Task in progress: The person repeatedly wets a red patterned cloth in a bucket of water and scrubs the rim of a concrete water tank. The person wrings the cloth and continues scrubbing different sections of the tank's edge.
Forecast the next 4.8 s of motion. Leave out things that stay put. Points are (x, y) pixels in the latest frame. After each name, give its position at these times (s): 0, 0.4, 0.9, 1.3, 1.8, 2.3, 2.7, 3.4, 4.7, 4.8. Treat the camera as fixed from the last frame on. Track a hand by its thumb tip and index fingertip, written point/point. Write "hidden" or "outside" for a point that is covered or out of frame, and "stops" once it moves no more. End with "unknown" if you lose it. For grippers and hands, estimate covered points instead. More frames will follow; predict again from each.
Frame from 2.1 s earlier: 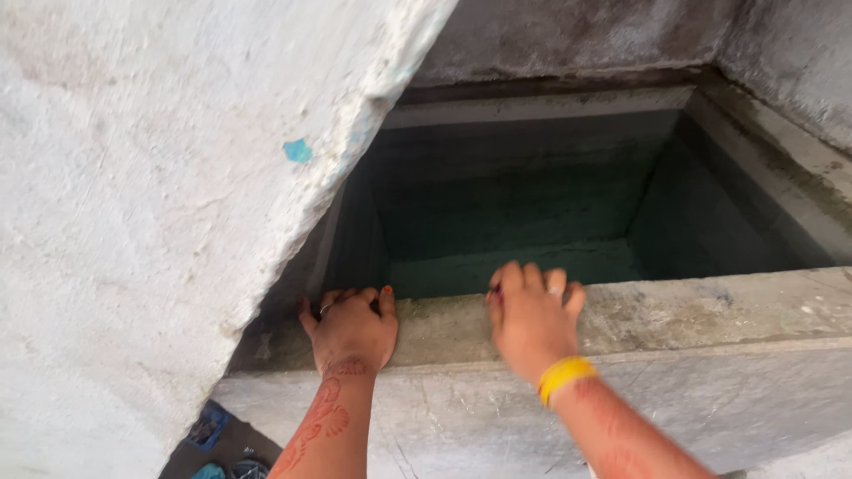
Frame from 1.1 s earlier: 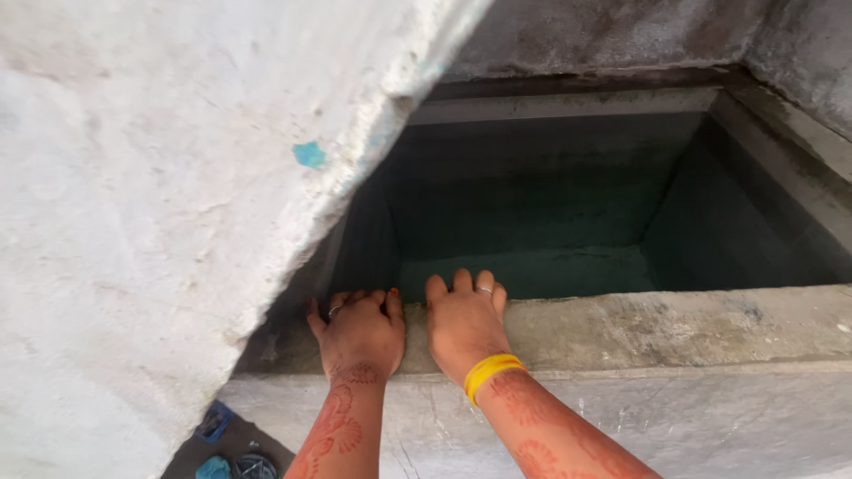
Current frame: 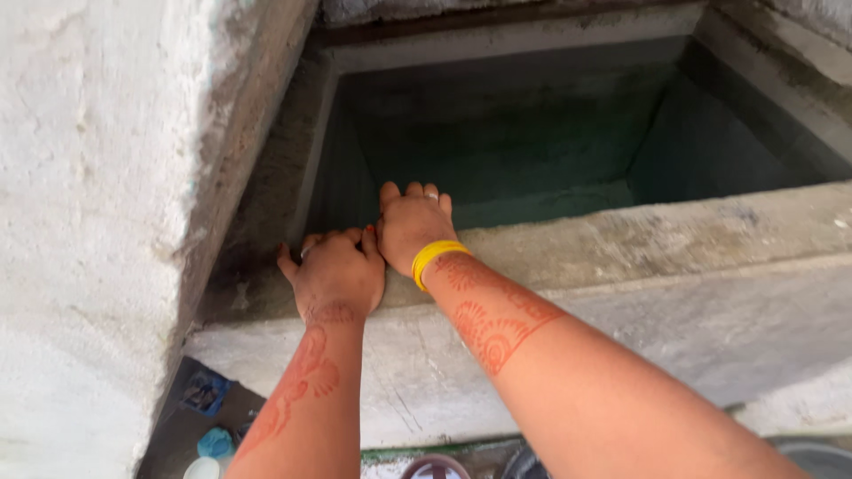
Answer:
right hand: (377, 229)/(391, 207) (488, 215)/(491, 196) (538, 243)/(536, 228) (534, 200)/(529, 193) (561, 243)/(550, 223) (539, 213)/(532, 200) (440, 231)/(431, 218) (495, 250)/(489, 224) (528, 207)/(534, 192) (487, 216)/(496, 203)

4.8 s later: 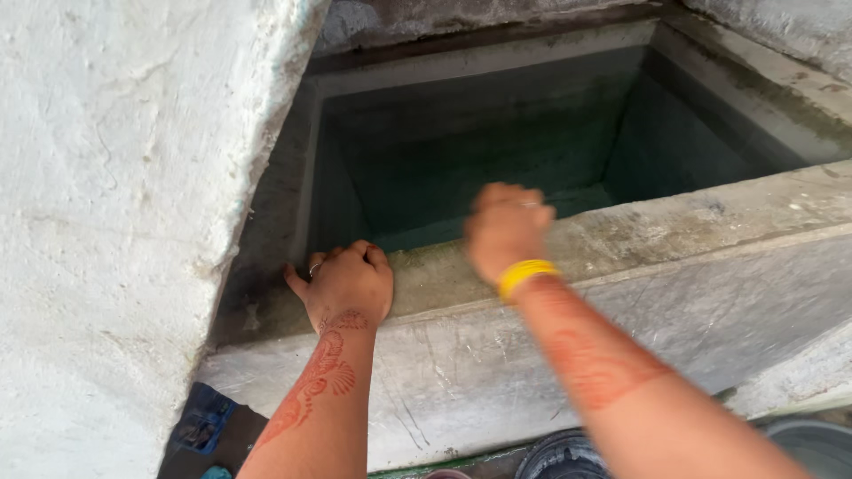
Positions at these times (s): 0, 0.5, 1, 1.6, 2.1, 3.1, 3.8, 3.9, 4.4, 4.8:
right hand: (477, 223)/(485, 210) (532, 207)/(541, 196) (442, 239)/(440, 230) (567, 247)/(566, 231) (422, 239)/(422, 227) (582, 224)/(577, 211) (504, 224)/(505, 209) (485, 228)/(486, 212) (518, 211)/(518, 199) (416, 254)/(413, 245)

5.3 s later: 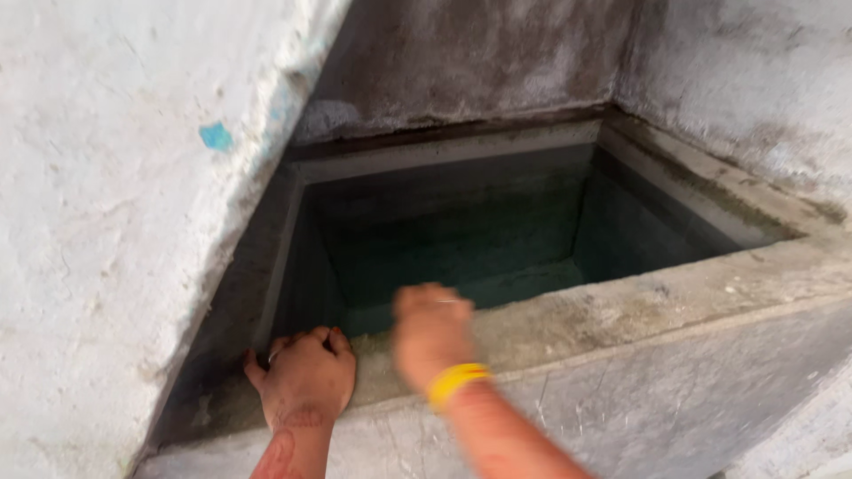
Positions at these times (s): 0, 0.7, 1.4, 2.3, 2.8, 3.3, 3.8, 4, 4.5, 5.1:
red patterned cloth: hidden hidden (396, 378) hidden hidden (343, 327) (312, 342) (360, 361) (289, 333) (265, 337)
left hand: (331, 333)/(330, 350) (331, 336)/(330, 352) (333, 333)/(334, 345) (315, 350)/(302, 331) (352, 343)/(332, 332) (357, 332)/(342, 326) (322, 350)/(322, 344) (416, 327)/(401, 321) (303, 329)/(293, 327) (278, 336)/(268, 332)
right hand: (411, 324)/(406, 310) (396, 334)/(394, 312) (395, 302)/(407, 288) (441, 316)/(462, 317) (442, 321)/(465, 318) (441, 316)/(465, 310) (441, 316)/(465, 304) stops

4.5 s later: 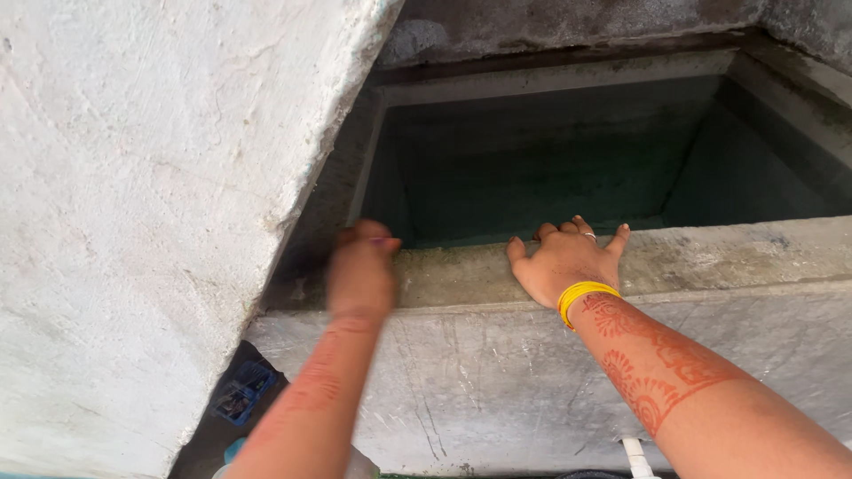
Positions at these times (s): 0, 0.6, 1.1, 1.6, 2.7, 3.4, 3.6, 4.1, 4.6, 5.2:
red patterned cloth: (378, 241) (358, 240) (413, 252) (471, 264) hidden hidden hidden (491, 248) (393, 247) (355, 240)
left hand: (390, 240)/(380, 237) (368, 242)/(360, 238) (418, 261)/(414, 249) (472, 264)/(471, 261) (473, 250)/(473, 249) (482, 257)/(482, 251) (365, 256)/(363, 253) (490, 252)/(484, 249) (397, 248)/(392, 244) (362, 242)/(358, 240)

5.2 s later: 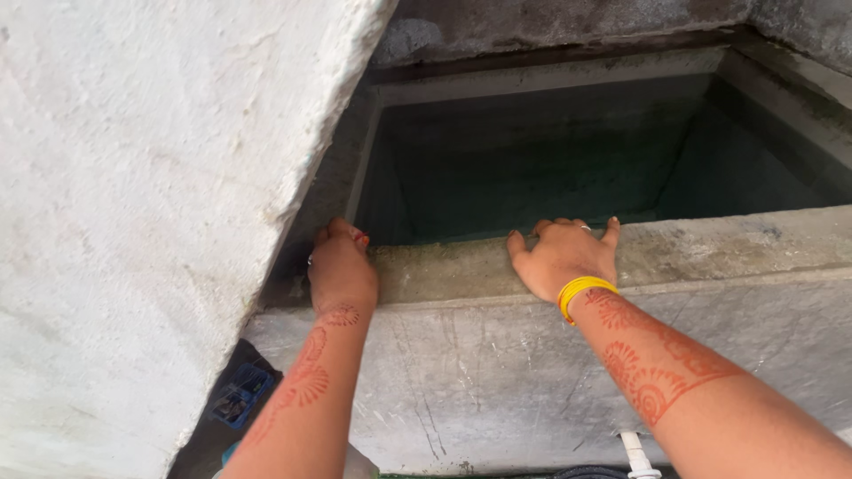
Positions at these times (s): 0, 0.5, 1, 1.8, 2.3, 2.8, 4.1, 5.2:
red patterned cloth: (358, 237) (467, 279) (458, 270) (472, 240) (557, 220) (433, 279) hidden hidden
left hand: (365, 239)/(361, 237) (454, 226)/(437, 215) (415, 254)/(419, 258) (421, 255)/(426, 253) (399, 248)/(405, 244) (397, 300)/(405, 277) (457, 441)/(446, 427) (454, 444)/(449, 434)
right hand: (518, 236)/(543, 233) (533, 245)/(541, 253) (458, 248)/(451, 212) (476, 273)/(454, 241) (543, 249)/(525, 225) (429, 308)/(407, 288) (459, 445)/(445, 423) (455, 445)/(448, 430)

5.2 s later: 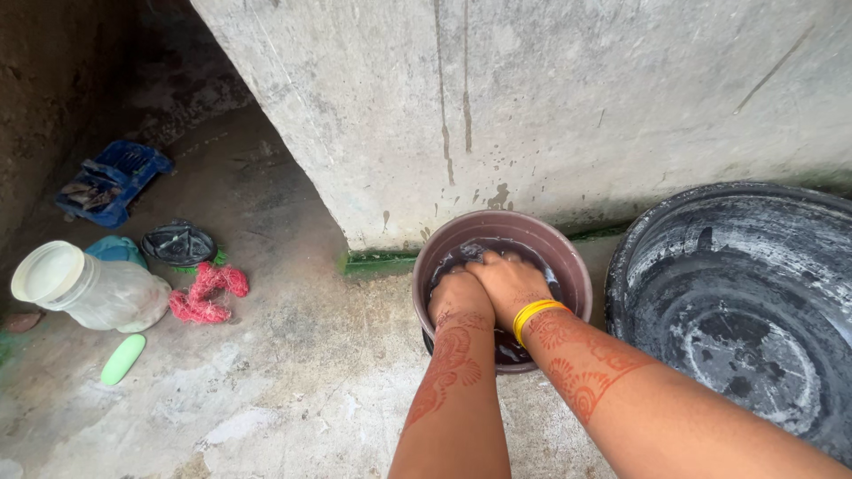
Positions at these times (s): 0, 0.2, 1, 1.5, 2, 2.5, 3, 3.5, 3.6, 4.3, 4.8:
red patterned cloth: hidden hidden hidden hidden hidden hidden (509, 256) (476, 222) (481, 211) (490, 209) (478, 187)
left hand: (476, 294)/(466, 282) (473, 296)/(466, 282) (487, 286)/(470, 269) (486, 278)/(474, 273) (497, 280)/(486, 270) (504, 322)/(491, 305) (515, 306)/(500, 264) (505, 241)/(495, 231) (493, 241)/(477, 227) (472, 169)/(440, 172) (465, 179)/(475, 208)
right hand: (481, 290)/(468, 272) (489, 290)/(491, 286) (497, 300)/(476, 259) (493, 320)/(481, 290) (511, 269)/(482, 254) (536, 274)/(517, 270) (523, 267)/(510, 255) (463, 181)/(474, 178) (490, 158)/(492, 160) (486, 169)/(479, 180) (482, 150)/(490, 177)

